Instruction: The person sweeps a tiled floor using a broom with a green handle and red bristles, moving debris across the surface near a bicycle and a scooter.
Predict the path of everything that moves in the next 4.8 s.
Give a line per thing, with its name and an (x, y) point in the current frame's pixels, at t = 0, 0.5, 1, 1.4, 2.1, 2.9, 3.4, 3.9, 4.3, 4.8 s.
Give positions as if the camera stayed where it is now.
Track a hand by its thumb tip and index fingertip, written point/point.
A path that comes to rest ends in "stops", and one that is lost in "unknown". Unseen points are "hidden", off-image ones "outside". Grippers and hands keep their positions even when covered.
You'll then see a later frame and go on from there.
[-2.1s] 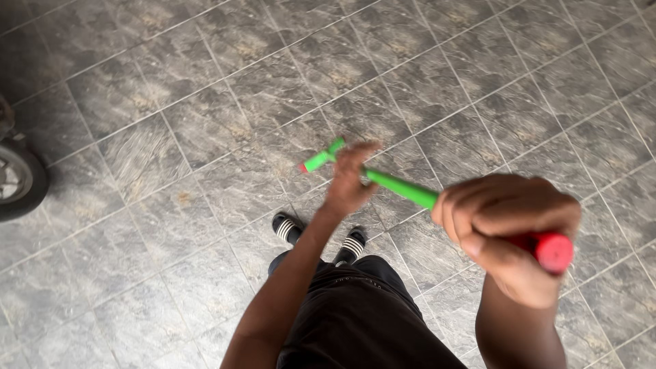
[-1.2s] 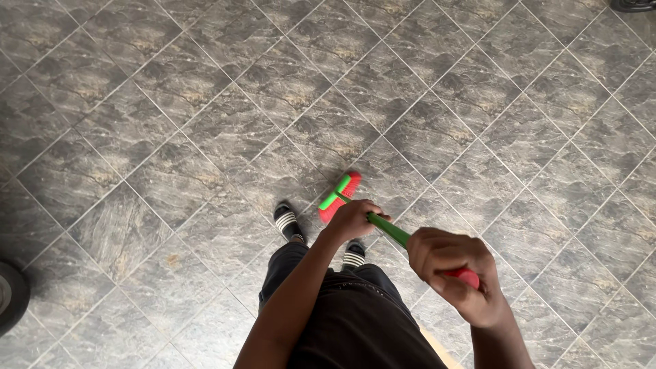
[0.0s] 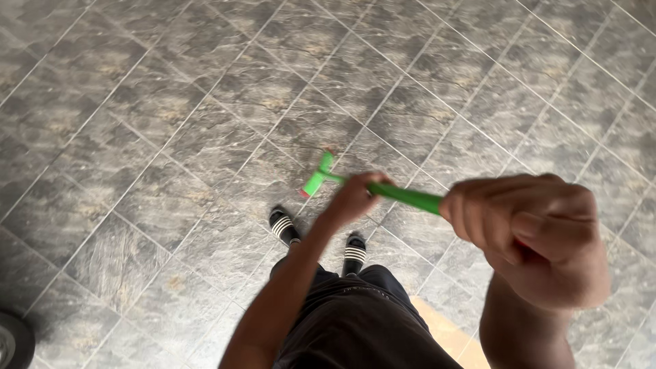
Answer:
green broom with red bristles: (379, 189) (459, 249) (384, 177) (340, 135) (415, 201) (386, 129) (573, 225) (534, 198) (475, 125) (436, 64)
left hand: (386, 190)/(392, 192) (458, 254)/(446, 257) (380, 179)/(373, 181) (349, 144)/(339, 143) (417, 234)/(400, 228) (381, 133)/(368, 140) (547, 248)/(523, 248) (500, 217)/(492, 216) (449, 146)/(449, 143) (424, 82)/(412, 81)
right hand: (491, 233)/(531, 257) (553, 330)/(551, 327) (467, 230)/(452, 243) (407, 175)/(395, 193) (447, 234)/(452, 252) (488, 159)/(461, 180) outside outside (608, 155)/(581, 174) (521, 89)/(510, 104)

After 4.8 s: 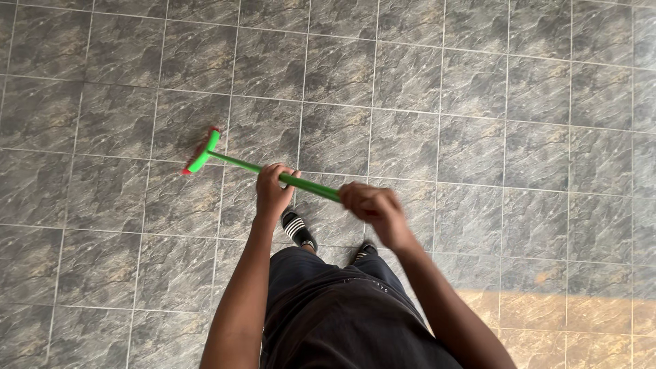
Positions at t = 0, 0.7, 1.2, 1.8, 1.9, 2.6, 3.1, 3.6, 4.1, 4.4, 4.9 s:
green broom with red bristles: (289, 179) (475, 237) (417, 188) (278, 142) (264, 137) (491, 90) (491, 92) (380, 81) (293, 67) (400, 39) (521, 92)
left hand: (299, 174)/(288, 176) (471, 236)/(462, 236) (413, 201)/(405, 196) (288, 150)/(280, 147) (275, 141)/(268, 142) (486, 124)/(479, 129) (478, 124)/(477, 122) (377, 106)/(374, 107) (299, 80)/(293, 87) (406, 75)/(401, 85) (516, 127)/(509, 128)
right hand: (363, 198)/(362, 218) (510, 305)/(522, 311) (561, 232)/(557, 251) (340, 144)/(336, 159) (322, 139)/(327, 156) (617, 35)/(617, 61) (615, 68)/(623, 81) (489, 47)/(493, 65) (361, 50)/(362, 69) outside (567, 71)/(588, 79)

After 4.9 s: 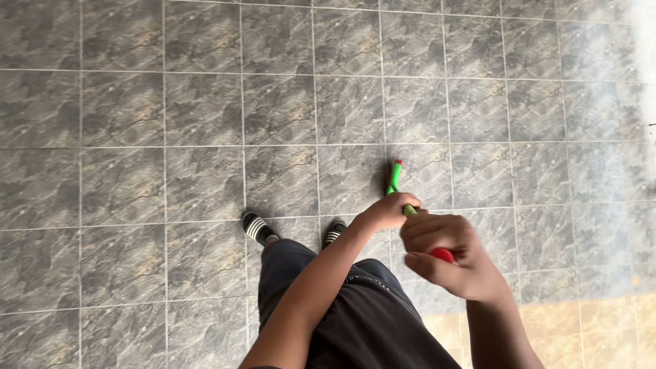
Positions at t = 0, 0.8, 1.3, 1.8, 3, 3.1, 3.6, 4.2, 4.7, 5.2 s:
green broom with red bristles: (409, 211) (353, 170) (318, 137) (322, 145) (405, 130) (423, 142) (359, 166) (317, 144) (451, 144) (423, 135)
left hand: (424, 217)/(419, 214) (356, 179)/(352, 178) (349, 144)/(337, 161) (359, 162)/(343, 176) (413, 136)/(400, 158) (436, 146)/(420, 168) (364, 169)/(352, 185) (322, 142)/(316, 158) (446, 161)/(445, 161) (420, 151)/(412, 155)
right hand: (411, 262)/(435, 267) (457, 189)/(463, 200) (448, 149)/(467, 175) (330, 151)/(353, 165) (549, 120)/(542, 154) (524, 150)/(527, 171) (470, 166)/(464, 184) (425, 123)/(421, 155) (503, 147)/(516, 163) (538, 147)/(536, 162)

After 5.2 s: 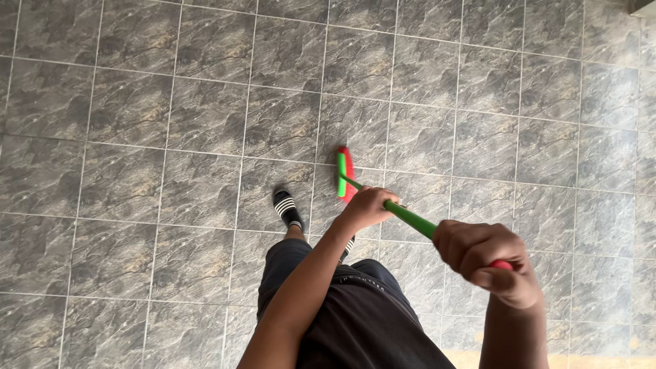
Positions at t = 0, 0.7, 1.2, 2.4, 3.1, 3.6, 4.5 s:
green broom with red bristles: (393, 207) (268, 147) (204, 129) (392, 84) (295, 74) (446, 69) (367, 89)
left hand: (398, 209)/(390, 211) (288, 157)/(283, 159) (225, 130)/(223, 136) (389, 115)/(385, 114) (298, 85)/(296, 98) (450, 103)/(445, 110) (363, 106)/(352, 112)
right hand: (480, 275)/(482, 283) (337, 146)/(341, 166) (260, 121)/(254, 141) (525, 42)/(523, 66) (375, 33)/(372, 65) (515, 10)/(523, 39) (464, 62)/(461, 86)

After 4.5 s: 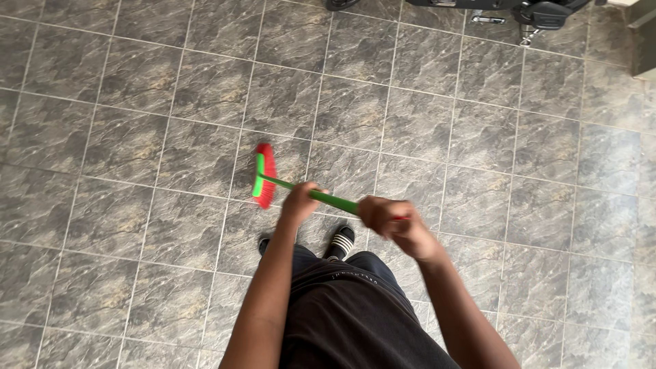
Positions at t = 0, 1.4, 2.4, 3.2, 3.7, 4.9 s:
green broom with red bristles: (319, 196) (388, 190) (234, 127) (403, 73) (429, 99) (287, 87)
left hand: (327, 191)/(317, 195) (392, 205)/(387, 202) (257, 140)/(253, 145) (424, 106)/(409, 122) (435, 126)/(427, 130) (292, 106)/(290, 108)
right hand: (389, 220)/(389, 236) (463, 255)/(471, 264) (283, 117)/(281, 132) (477, 8)/(482, 41) (508, 77)/(510, 96) (358, 48)/(350, 75)

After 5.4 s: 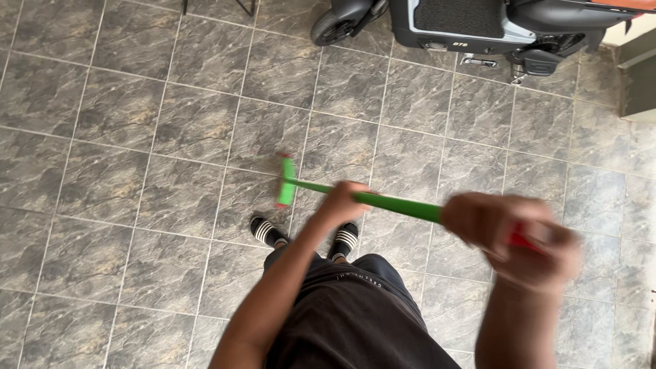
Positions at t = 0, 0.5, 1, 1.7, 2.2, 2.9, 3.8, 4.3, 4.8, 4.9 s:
green broom with red bristles: (364, 198) (441, 220) (362, 180) (345, 156) (452, 173) (331, 116) (298, 27) (425, 21) (363, 25) (341, 31)
left hand: (370, 203)/(374, 201) (442, 227)/(447, 226) (364, 191)/(361, 188) (357, 161)/(348, 172) (464, 184)/(445, 191) (337, 138)/(335, 137) (326, 60)/(326, 75) (444, 52)/(439, 62) (363, 61)/(363, 61) (341, 65)/(335, 61)
right hand: (539, 223)/(511, 258) (480, 274)/(482, 282) (492, 206)/(474, 225) (511, 152)/(493, 188) (492, 211)/(510, 219) (442, 90)/(437, 119) outside outside outside outside

